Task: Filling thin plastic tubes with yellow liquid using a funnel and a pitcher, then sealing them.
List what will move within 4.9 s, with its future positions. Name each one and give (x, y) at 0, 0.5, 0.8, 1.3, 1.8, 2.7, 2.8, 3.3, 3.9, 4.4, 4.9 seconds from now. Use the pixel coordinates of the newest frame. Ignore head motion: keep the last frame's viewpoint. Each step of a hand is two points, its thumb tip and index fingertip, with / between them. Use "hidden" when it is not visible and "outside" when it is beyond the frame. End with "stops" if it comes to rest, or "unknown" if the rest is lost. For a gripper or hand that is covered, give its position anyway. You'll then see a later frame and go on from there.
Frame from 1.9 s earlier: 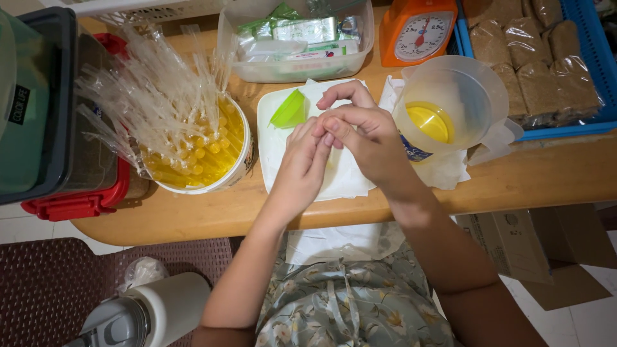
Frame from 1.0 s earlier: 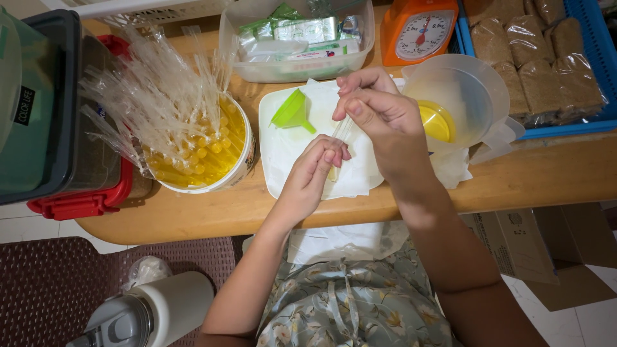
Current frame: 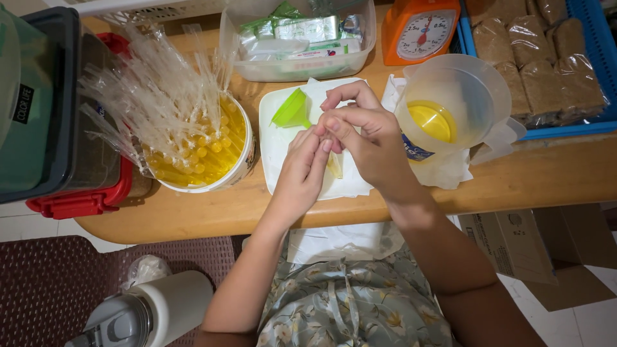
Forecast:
thin plastic tube of yellow liquid: (334, 158) (330, 147) (333, 158) (341, 157) (343, 153) (307, 154) (307, 155) (306, 159) stops
left hand: (327, 140)/(340, 148) (326, 148)/(339, 161) (328, 157)/(336, 138) (338, 144)/(350, 155) (337, 149)/(348, 164) (274, 123)/(288, 128) (274, 125)/(287, 132) (273, 125)/(285, 132) (280, 128)/(290, 136) (282, 131)/(292, 138) (311, 145)/(321, 154)
right hand: (330, 117)/(318, 133) (337, 117)/(325, 129) (330, 122)/(319, 133) (343, 112)/(330, 124) (348, 99)/(337, 116) (319, 178)/(327, 147) (322, 178)/(323, 162) (322, 196)/(327, 166) (327, 191)/(329, 177) (328, 189)/(331, 180) (332, 175)/(312, 159)

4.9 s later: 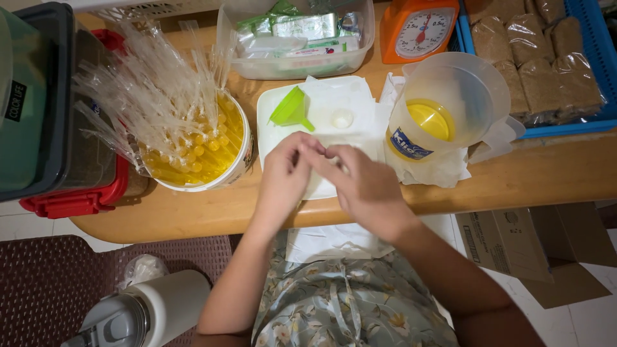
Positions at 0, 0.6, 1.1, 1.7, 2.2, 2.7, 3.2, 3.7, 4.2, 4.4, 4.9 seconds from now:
thin plastic tube of yellow liquid: (310, 159) (305, 167) (351, 148) (310, 163) (319, 160) (315, 152) (316, 164) (317, 161) stops
left hand: (311, 143)/(321, 152) (305, 167)/(313, 172) (343, 122)/(347, 114) (301, 142)/(307, 140) (303, 152)/(313, 151) (317, 164)/(320, 157) (333, 177)/(326, 156) (306, 169)/(322, 150) (322, 160)/(308, 149) (316, 154)/(298, 146) (311, 144)/(294, 136)
right hand: (333, 174)/(312, 158) (348, 152)/(343, 145) (315, 131)/(311, 120) (327, 150)/(311, 146) (330, 141)/(315, 144) (338, 135)/(316, 134) (329, 152)/(332, 151) (331, 147)/(324, 148) (328, 153)/(322, 153) (328, 152)/(322, 154) (319, 150)/(314, 143)

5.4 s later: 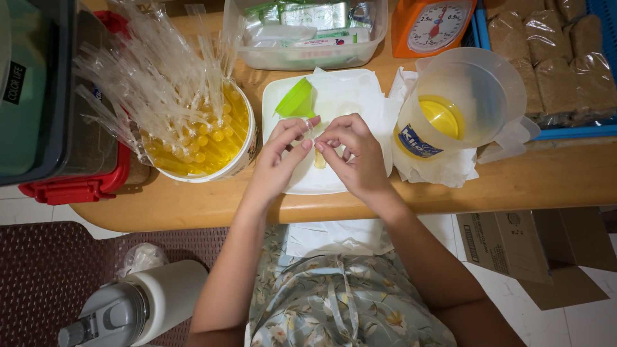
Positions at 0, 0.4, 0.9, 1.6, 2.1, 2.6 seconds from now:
thin plastic tube of yellow liquid: (319, 155) (319, 155) (326, 164) (332, 167) (330, 158) (269, 117)
left hand: (312, 141)/(316, 130) (316, 136)/(321, 132) (324, 109)/(331, 114) (327, 106)/(335, 111) (320, 108)/(331, 110) (182, 110)/(185, 53)
right hand: (320, 144)/(318, 144) (322, 141)/(323, 140) (329, 131)/(331, 137) (337, 147)/(341, 153) (330, 144)/(333, 150) (267, 89)/(283, 109)

